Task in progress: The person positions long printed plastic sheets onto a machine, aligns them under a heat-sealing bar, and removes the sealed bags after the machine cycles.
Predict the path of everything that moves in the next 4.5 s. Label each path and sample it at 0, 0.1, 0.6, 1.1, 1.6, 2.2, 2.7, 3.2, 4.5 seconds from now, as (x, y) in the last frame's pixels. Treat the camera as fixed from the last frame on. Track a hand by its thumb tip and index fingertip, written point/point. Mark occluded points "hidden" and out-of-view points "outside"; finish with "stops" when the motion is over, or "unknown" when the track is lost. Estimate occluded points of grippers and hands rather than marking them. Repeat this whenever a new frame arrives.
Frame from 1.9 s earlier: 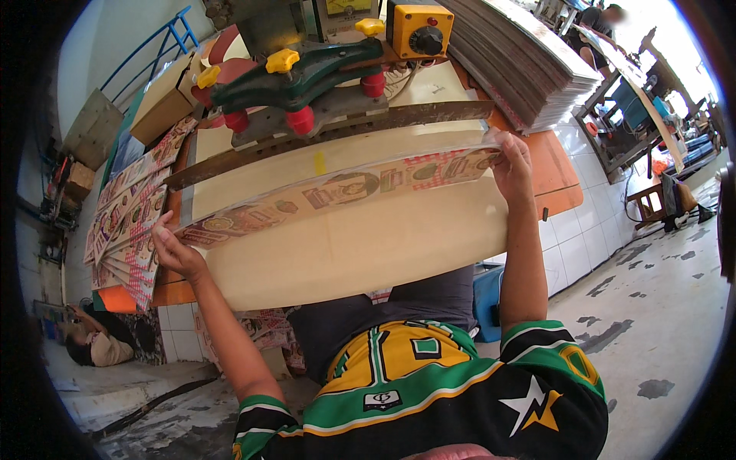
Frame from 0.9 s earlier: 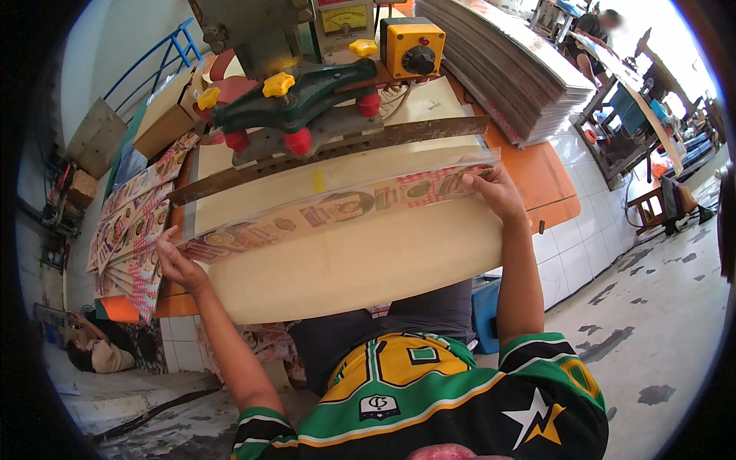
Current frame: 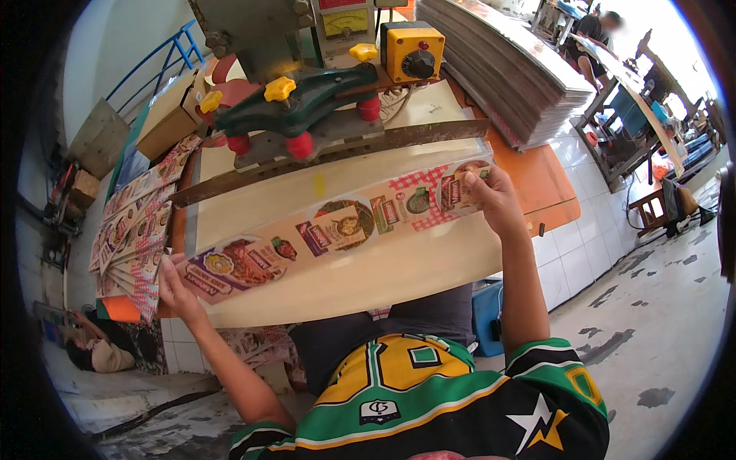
long printed plastic-covered sheet: (337, 228) (340, 243) (352, 306) (352, 298) (363, 299) (339, 303) (327, 312) (483, 322) (394, 240)
left hand: (164, 265)/(179, 259) (166, 279)/(179, 276) (236, 301)/(232, 290) (365, 299)/(355, 273) (362, 288)/(363, 283) (325, 298)/(334, 295) (190, 316)/(196, 313) (124, 364)/(127, 363) (235, 350)/(230, 334)
right hand: (469, 175)/(459, 169) (471, 180)/(461, 172) (425, 247)/(417, 232) (379, 297)/(382, 286) (371, 307)/(371, 296) (353, 317)/(353, 307) (406, 296)/(401, 284) (638, 203)/(630, 191) (559, 197)/(548, 190)

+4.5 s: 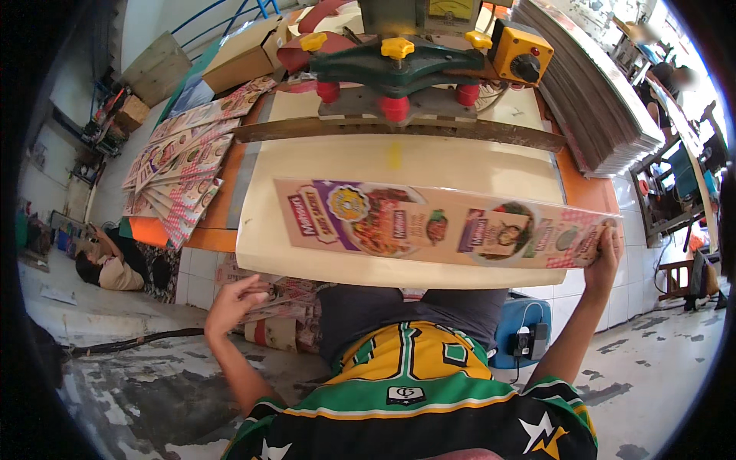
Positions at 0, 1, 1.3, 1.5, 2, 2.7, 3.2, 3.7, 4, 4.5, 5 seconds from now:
long printed plastic-covered sheet: (451, 228) (234, 208) (150, 136) (165, 157) (188, 147) stops
long printed plastic-covered sheet: (604, 76) (604, 76) (604, 76) (604, 76) (604, 76) (604, 76) (604, 76) (604, 76) (604, 76) (645, 79) (663, 102)
left hand: (262, 296)/(260, 279) (260, 255)/(259, 235) (163, 159)/(170, 159) (161, 172)/(169, 181) (253, 210)/(262, 216) (301, 222)/(303, 227) stops
right hand: (610, 232)/(602, 222) (486, 233)/(477, 232) (484, 234)/(478, 233) (480, 236)/(474, 234) (479, 238)/(473, 236) (665, 155)/(661, 150) (663, 134)/(660, 139) (661, 132)/(657, 141) (662, 130)/(661, 143) (667, 119)/(667, 142) (679, 152)/(669, 159)

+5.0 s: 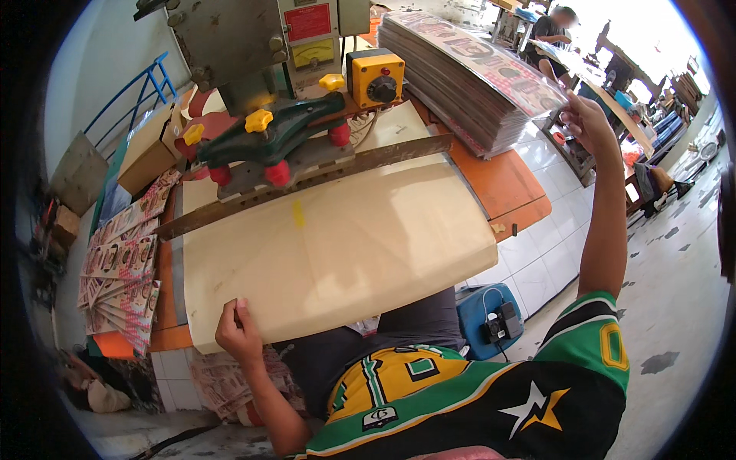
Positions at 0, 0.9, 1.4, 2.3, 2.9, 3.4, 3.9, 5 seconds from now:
long printed plastic-covered sheet: (492, 62) (518, 78) (543, 90) (569, 102) (433, 258) (334, 260) (339, 292) (348, 277)
left hand: (241, 300)/(241, 302) (239, 301)/(239, 301) (240, 300)/(240, 301) (240, 300)/(241, 301) (202, 323)/(213, 308) (176, 324)/(172, 311) (172, 332)/(177, 332) (173, 332)/(173, 329)
right hand: (572, 93)/(564, 104) (605, 136)/(601, 136) (619, 156)/(615, 152) (616, 200)/(608, 189) (571, 218)/(555, 204) (479, 198)/(463, 188) (474, 210)/(466, 214) (491, 206)/(488, 205)

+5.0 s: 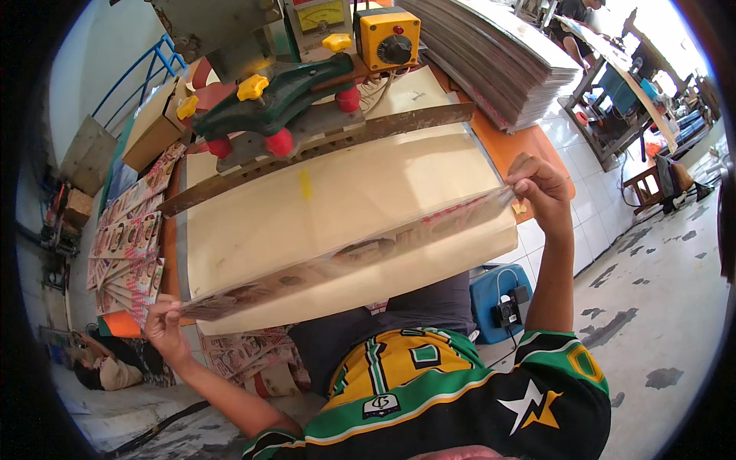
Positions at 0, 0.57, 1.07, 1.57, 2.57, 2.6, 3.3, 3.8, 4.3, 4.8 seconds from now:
long printed plastic-covered sheet: (357, 253) (342, 224) (331, 186) (332, 187) (330, 188) (331, 188) (332, 186) (331, 187) (329, 188) (325, 190)
left hand: (175, 312)/(176, 308) (203, 264)/(192, 247) (207, 221)/(207, 211) (205, 227)/(204, 215) (207, 221)/(207, 212) (206, 221)/(206, 212) (205, 220)/(205, 213) (204, 221)/(205, 213) (204, 225)/(204, 218) (208, 250)/(207, 239)
right hand: (514, 185)/(510, 184) (467, 178)/(470, 172) (449, 147)/(446, 138) (450, 147)/(447, 140) (456, 145)/(453, 137) (455, 145)/(452, 137) (450, 147)/(449, 140) (450, 147)/(448, 142) (452, 148)/(449, 140) (457, 163)/(452, 152)

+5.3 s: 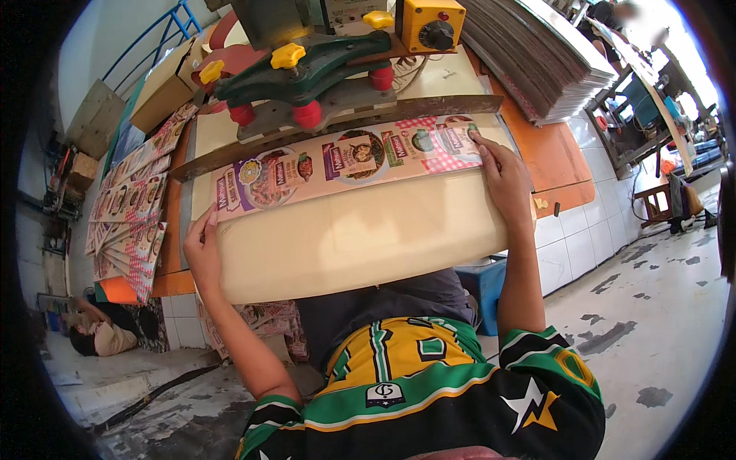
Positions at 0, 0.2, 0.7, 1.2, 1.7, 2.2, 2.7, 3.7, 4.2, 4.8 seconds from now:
left hand: (212, 217)/(212, 204) (212, 216)/(211, 204) (212, 217)/(211, 203) (210, 220)/(211, 203) (212, 216)/(212, 203) (212, 216)/(212, 203) (212, 217)/(212, 204) (212, 215)/(212, 203) (212, 216)/(211, 204) (212, 184)/(214, 172)
right hand: (485, 148)/(480, 135) (485, 150)/(480, 136) (485, 151)/(479, 138) (485, 150)/(480, 138) (484, 149)/(479, 137) (485, 149)/(479, 136) (485, 149)/(480, 136) (485, 149)/(479, 136) (485, 148)/(480, 135) (471, 124)/(469, 115)

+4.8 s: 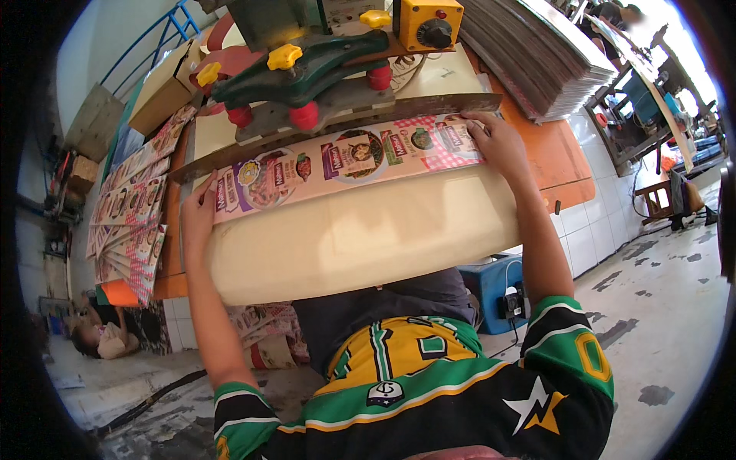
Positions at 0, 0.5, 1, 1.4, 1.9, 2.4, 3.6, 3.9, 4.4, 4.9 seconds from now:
long printed plastic-covered sheet: (347, 156) (348, 157) (347, 157) (347, 158) (347, 158) (346, 156) (340, 149) (336, 151) (336, 157) (322, 170)
left hand: (212, 185)/(214, 173) (214, 181)/(215, 171) (211, 185)/(215, 172) (212, 184)/(214, 171) (211, 182)/(209, 170) (206, 185)/(206, 173) (183, 199)/(160, 190) (182, 199)/(165, 193) (168, 201)/(157, 193) (160, 205)/(142, 204)
right hand: (470, 122)/(468, 113) (470, 122)/(468, 116) (469, 121)/(469, 118) (470, 122)/(468, 117) (475, 120)/(471, 110) (479, 119)/(478, 103) (508, 116)/(493, 110) (490, 122)/(483, 123) (483, 127)/(475, 128) (460, 155)/(451, 154)

